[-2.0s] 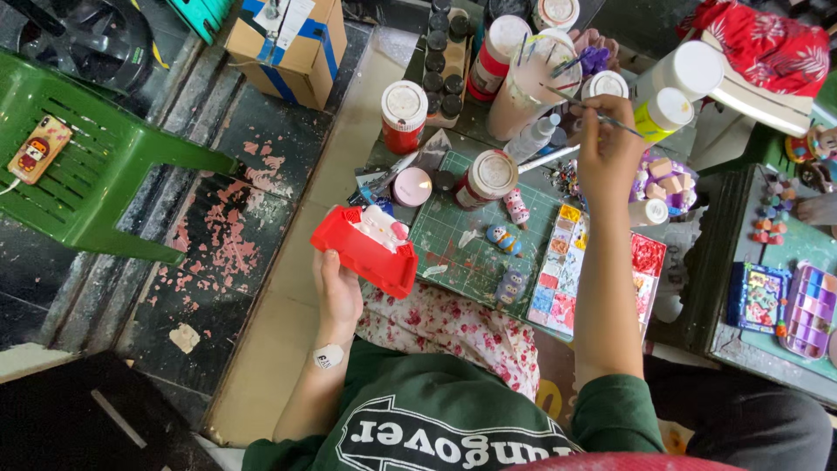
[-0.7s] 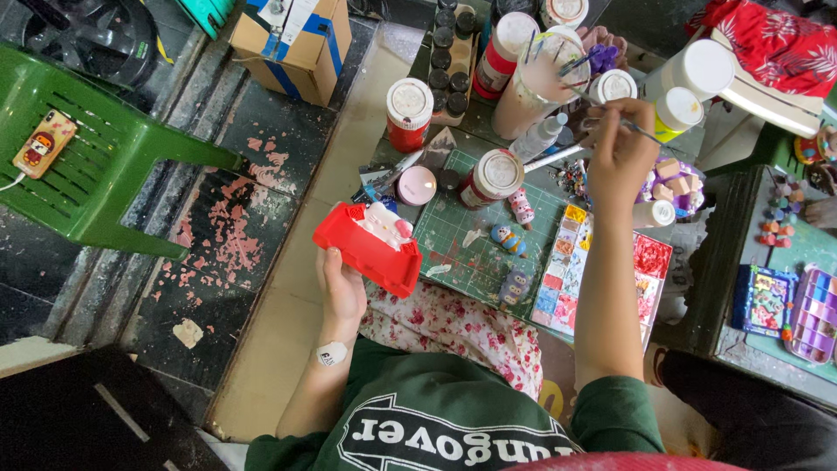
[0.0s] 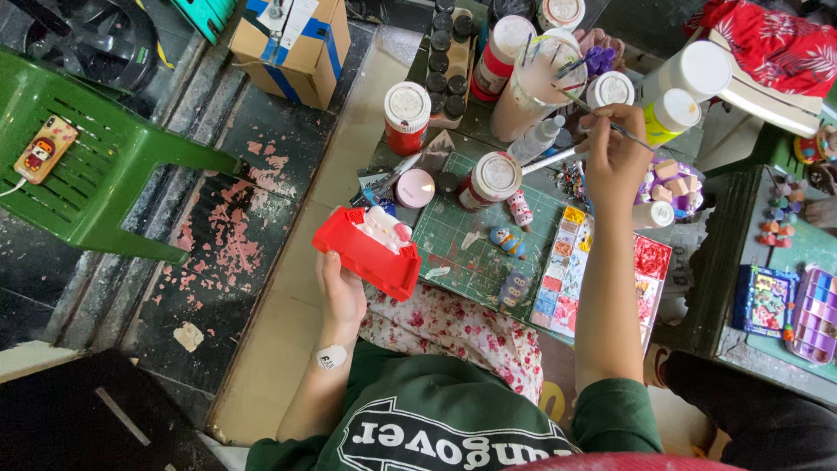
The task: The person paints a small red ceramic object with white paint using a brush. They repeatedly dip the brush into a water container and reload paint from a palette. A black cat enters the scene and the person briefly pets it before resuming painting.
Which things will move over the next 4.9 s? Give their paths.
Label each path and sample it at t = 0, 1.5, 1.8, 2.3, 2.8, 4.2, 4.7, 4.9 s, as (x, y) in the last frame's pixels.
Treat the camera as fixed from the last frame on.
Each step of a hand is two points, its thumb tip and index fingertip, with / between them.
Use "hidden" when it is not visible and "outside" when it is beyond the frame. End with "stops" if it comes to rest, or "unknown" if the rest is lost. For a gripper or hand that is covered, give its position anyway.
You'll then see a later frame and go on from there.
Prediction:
red ceramic piece with white figure: (369, 250) (377, 250) (374, 251) (375, 253) (378, 257) (380, 255) (381, 248) (392, 249)
thin blue paintbrush: (609, 122) (608, 125) (608, 126) (609, 130) (626, 145) (613, 138) (621, 142) (637, 176)
left hand: (330, 249)/(337, 217) (339, 249)/(346, 218) (337, 249)/(346, 218) (338, 252)/(346, 221) (341, 255)/(348, 224) (345, 255)/(351, 224) (348, 247)/(352, 217) (361, 247)/(363, 219)
right hand: (601, 119)/(601, 114) (605, 121)/(605, 117) (604, 122)/(605, 119) (606, 125)/(605, 122) (619, 134)/(618, 132) (615, 135)/(614, 131) (621, 133)/(621, 129) (625, 165)/(630, 170)

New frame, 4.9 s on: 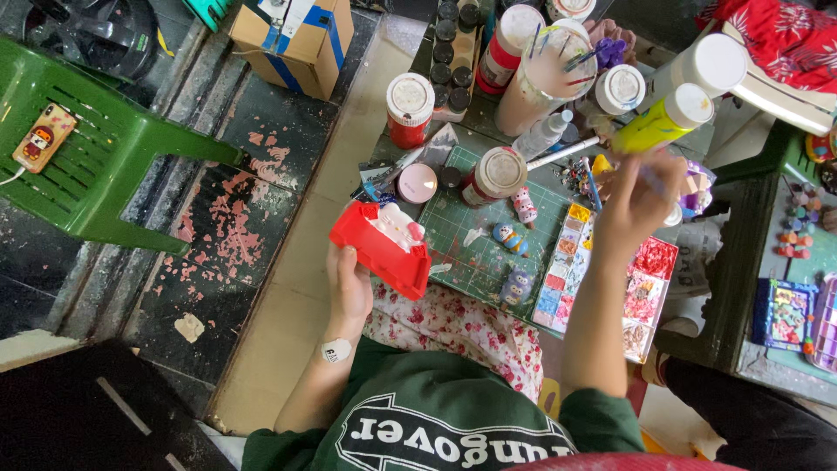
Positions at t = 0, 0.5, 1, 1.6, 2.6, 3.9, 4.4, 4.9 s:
red ceramic piece with white figure: (382, 247) (447, 225) (482, 227) (452, 233) (458, 235) (508, 231) (533, 222) (533, 230)
thin blue paintbrush: (646, 170) (579, 241) (674, 245) (580, 244) (575, 250) (725, 252) (734, 240) (727, 250)
left hand: (348, 244)/(352, 214) (431, 219)/(421, 183) (462, 216)/(464, 190) (433, 224)/(435, 197) (446, 229)/(439, 198) (490, 215)/(496, 200) (522, 211)/(522, 189) (519, 217)/(524, 198)
right hand: (633, 159)/(639, 164) (581, 235)/(575, 229) (661, 230)/(657, 230) (569, 239)/(570, 235) (562, 245)/(563, 241) (710, 235)/(715, 239) (718, 222)/(720, 230) (715, 238)/(712, 239)

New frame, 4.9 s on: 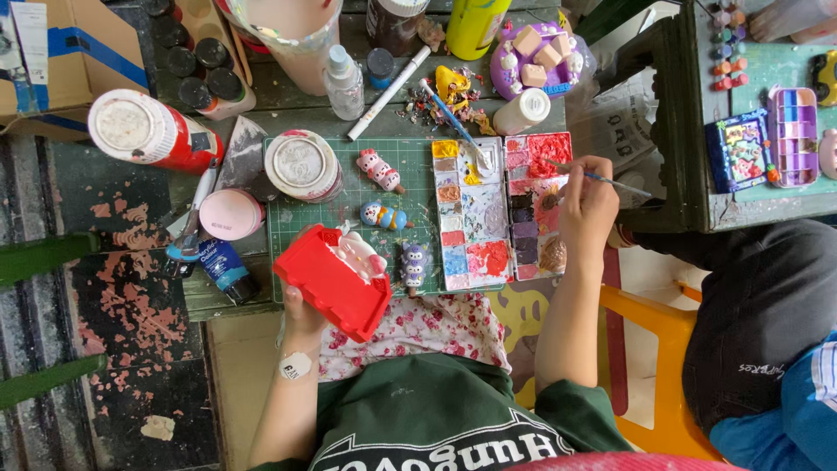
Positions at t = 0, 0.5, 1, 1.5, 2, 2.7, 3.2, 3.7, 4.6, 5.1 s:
red ceramic piece with white figure: (335, 280) (322, 288) (308, 300) (298, 307) (309, 309) (310, 302) (326, 295) (332, 295) stops
thin blue paintbrush: (598, 177) (599, 167) (586, 181) (569, 200) (537, 267) (435, 300) (439, 293) (443, 293) stops
left hand: (285, 293)/(315, 231) (272, 303)/(309, 239) (250, 308)/(298, 241) (240, 318)/(291, 250) (268, 322)/(289, 253) (288, 332)/(284, 254) (313, 333)/(295, 252) (321, 333)/(299, 252) (320, 337)/(301, 256) (329, 331)/(308, 258)
right hand: (578, 166)/(576, 168) (574, 155)/(578, 160) (563, 166)/(565, 169) (549, 188)/(542, 184) (507, 244)/(511, 244) (400, 296)/(404, 294) (403, 285)/(404, 284) (404, 285)/(405, 283) stops

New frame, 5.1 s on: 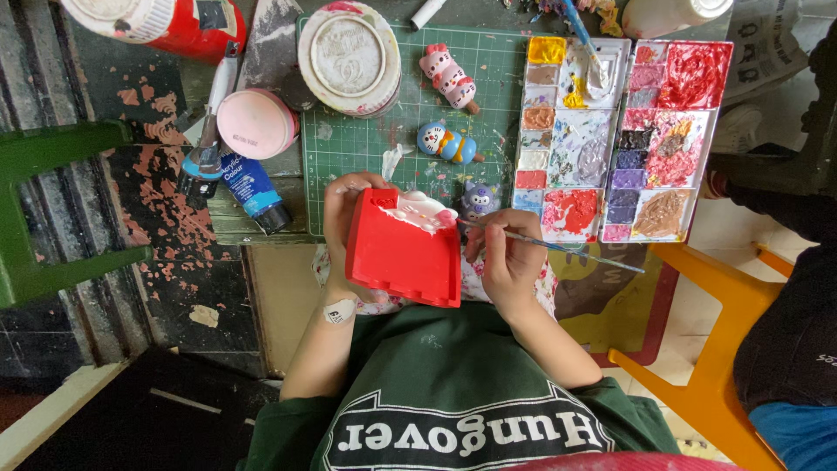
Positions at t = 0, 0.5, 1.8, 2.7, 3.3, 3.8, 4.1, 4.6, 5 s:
thin blue paintbrush: (549, 246) (549, 246) (535, 255) (531, 257) (538, 257) (537, 255) (552, 252) (534, 259) (529, 260)
right hand: (494, 226)/(496, 223) (492, 226)/(493, 226) (480, 236)/(479, 234) (477, 236)/(474, 231) (485, 234)/(482, 231) (483, 234)/(482, 231) (496, 231)/(493, 229) (480, 240)/(475, 238) (474, 240)/(471, 236)

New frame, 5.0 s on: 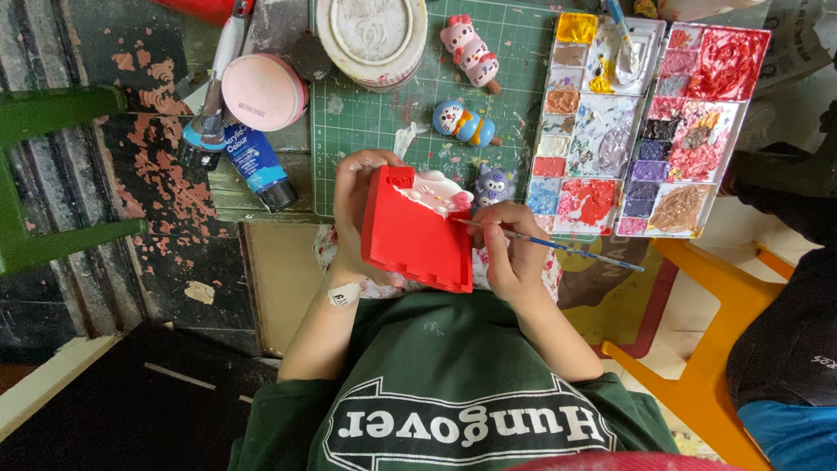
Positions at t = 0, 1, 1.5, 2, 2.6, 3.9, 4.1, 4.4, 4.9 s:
red ceramic piece with white figure: (418, 228) (411, 224) (367, 209) (358, 194) (358, 199) (360, 199) (377, 197) (384, 195) (418, 197)
thin blue paintbrush: (547, 243) (565, 235) (554, 232) (528, 231) (524, 223) (714, 171) (767, 123) (756, 101) (740, 166)
left hand: (404, 284)/(378, 160) (392, 273)/(379, 155) (298, 212)/(374, 135) (290, 177)/(358, 117) (286, 176)/(353, 124) (299, 181)/(379, 139) (330, 181)/(392, 147) (338, 174)/(400, 140) (394, 172)/(419, 128)
right hand: (491, 223)/(488, 219) (513, 217)/(511, 214) (502, 227)/(503, 221) (481, 232)/(492, 224) (473, 231)/(481, 222) (685, 125)/(681, 121) (737, 80)/(737, 89) (718, 76)/(718, 83) (716, 116)/(707, 113)

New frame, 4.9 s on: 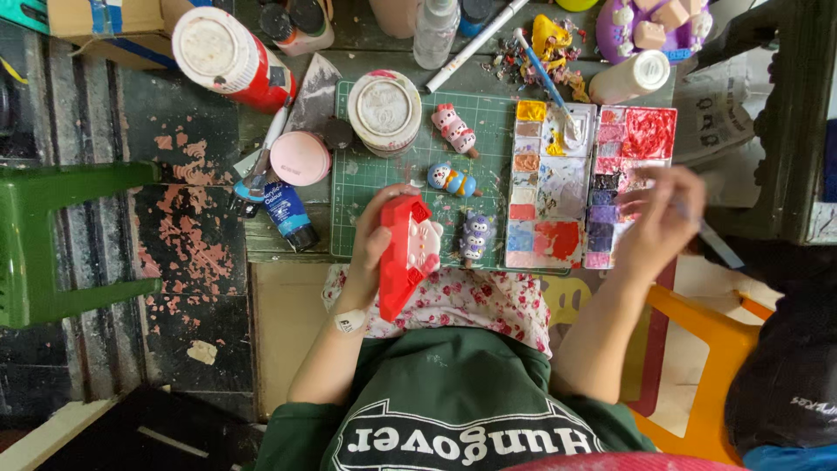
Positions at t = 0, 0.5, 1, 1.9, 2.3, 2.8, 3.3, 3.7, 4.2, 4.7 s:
red ceramic piece with white figure: (407, 254) (412, 247) (414, 246) (414, 247) (415, 247) (415, 251) (414, 246) (413, 243) (382, 239) (397, 280)
thin blue paintbrush: (693, 220) (507, 212) (500, 229) (495, 228) (497, 229) (501, 232) (501, 228) (493, 229) (521, 280) (507, 292)
left hand: (384, 231)/(407, 194) (411, 228)/(409, 183) (417, 230)/(414, 184) (419, 230)/(414, 185) (418, 232)/(413, 185) (418, 235)/(415, 189) (416, 231)/(412, 187) (406, 227)/(409, 182) (332, 239)/(362, 183) (404, 322)/(336, 267)
right hand: (664, 178)/(656, 176) (467, 209)/(471, 204) (455, 219)/(461, 206) (453, 217)/(458, 205) (452, 218)/(458, 205) (452, 220)/(457, 208) (452, 217)/(457, 205) (452, 220)/(452, 211) (490, 267)/(500, 264) (472, 288)/(482, 281)

